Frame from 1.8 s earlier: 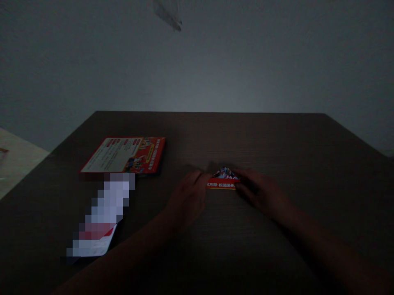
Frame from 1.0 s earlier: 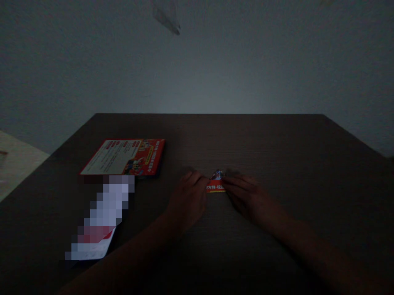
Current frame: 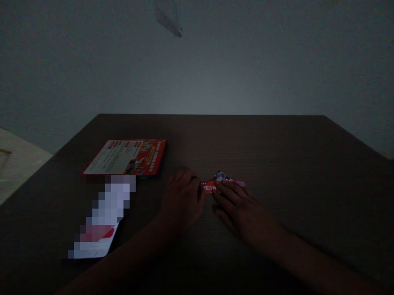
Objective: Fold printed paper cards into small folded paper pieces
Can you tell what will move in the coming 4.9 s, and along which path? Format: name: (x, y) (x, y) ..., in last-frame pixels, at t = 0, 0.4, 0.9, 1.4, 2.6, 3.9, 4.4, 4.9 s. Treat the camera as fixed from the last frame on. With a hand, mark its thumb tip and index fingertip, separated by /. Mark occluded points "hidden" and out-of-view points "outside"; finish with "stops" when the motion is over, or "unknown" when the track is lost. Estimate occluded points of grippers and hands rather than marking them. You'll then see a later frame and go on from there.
left hand: (203, 189)/(201, 188) (202, 189)/(204, 189) (203, 189)/(205, 185) (204, 192)/(207, 192) (197, 189)/(198, 188) (207, 182)/(206, 182) (215, 195)/(222, 191) (217, 197)/(229, 189)
right hand: (218, 211)/(211, 194) (218, 211)/(211, 194) (218, 211)/(210, 193) (218, 210)/(210, 193) (214, 211)/(207, 195) (215, 211)/(208, 196) (234, 195)/(224, 184) (252, 187)/(244, 184)

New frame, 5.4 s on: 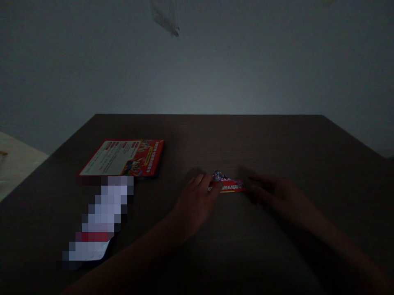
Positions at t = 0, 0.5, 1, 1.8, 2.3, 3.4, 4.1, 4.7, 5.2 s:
left hand: (215, 194)/(222, 185) (215, 193)/(220, 189) (215, 193)/(220, 190) (225, 203)/(233, 192) (227, 204)/(235, 192) (229, 206)/(238, 193) stops
right hand: (252, 187)/(247, 180) (250, 183)/(247, 176) (248, 181)/(247, 173) (243, 190)/(238, 185) (243, 192)/(237, 190) (250, 190)/(249, 182) (247, 189)/(246, 185) (239, 182)/(242, 179) (241, 178)/(241, 175)

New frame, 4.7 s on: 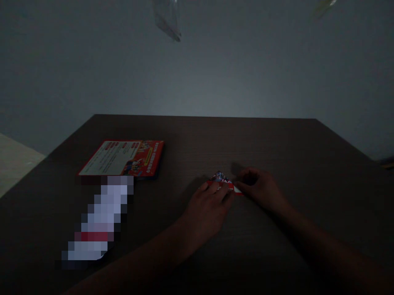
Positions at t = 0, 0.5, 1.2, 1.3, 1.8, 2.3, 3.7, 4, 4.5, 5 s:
left hand: (227, 205)/(234, 194) (227, 205)/(235, 196) (220, 194)/(229, 187) (220, 193)/(228, 187) (221, 193)/(228, 189) (220, 192)/(227, 187) (214, 188)/(215, 187) (215, 187)/(216, 187) stops
right hand: (237, 183)/(239, 180) (238, 179)/(238, 176) (240, 195)/(234, 192) (240, 195)/(234, 192) (240, 193)/(233, 190) (237, 193)/(231, 190) (241, 188)/(235, 184) (241, 187)/(236, 183) stops

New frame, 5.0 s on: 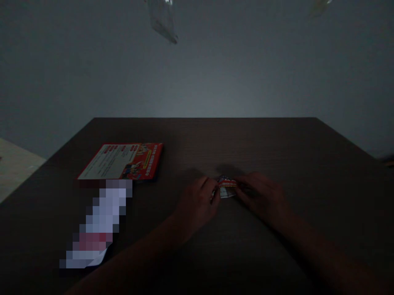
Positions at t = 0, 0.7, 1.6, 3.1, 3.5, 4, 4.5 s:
folded red printed paper card: (226, 188) (224, 189) (219, 193) (224, 193) (224, 201) (223, 203) (224, 209)
left hand: (217, 191)/(218, 191) (216, 187)/(216, 187) (210, 182)/(218, 179) (229, 208)/(227, 204) (232, 211)/(229, 208) (228, 206)/(226, 206) (228, 202)/(228, 208)
right hand: (238, 189)/(234, 183) (236, 192)/(230, 184) (231, 206)/(222, 192) (226, 183)/(220, 185) (224, 187)/(223, 190) (222, 184)/(221, 188) (222, 188)/(220, 193)

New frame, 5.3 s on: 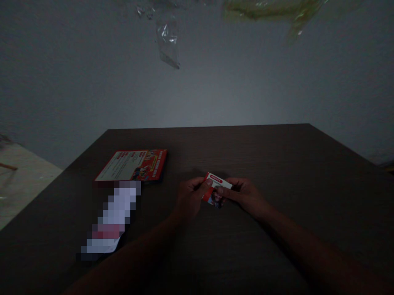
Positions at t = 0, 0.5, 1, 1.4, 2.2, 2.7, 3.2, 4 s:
right hand: (219, 190)/(217, 192) (217, 198)/(216, 192) (217, 196)/(216, 192) (218, 195)/(219, 194) (222, 190)/(222, 193) (221, 186)/(216, 185) (221, 184)/(216, 189) (219, 188)/(222, 195)

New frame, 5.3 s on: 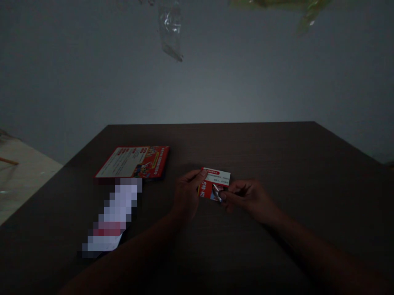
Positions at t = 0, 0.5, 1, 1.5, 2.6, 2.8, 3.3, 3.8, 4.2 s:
folded red printed paper card: (214, 185) (215, 186) (222, 191) (235, 196) (230, 197) (232, 201) (235, 204) (235, 204) (234, 200)
left hand: (207, 172)/(209, 174) (209, 173)/(212, 175) (215, 177)/(217, 182) (220, 189)/(219, 171) (232, 198)/(227, 204) (235, 201)/(228, 209) (231, 197)/(230, 210) (230, 198)/(229, 208) (229, 195)/(230, 203)
right hand: (220, 195)/(225, 202) (221, 197)/(219, 199) (224, 188)/(222, 194) (233, 188)/(231, 195) (229, 199)/(227, 195) (230, 197)/(228, 198) (233, 193)/(230, 194) (235, 189)/(232, 193) (236, 183)/(229, 182)

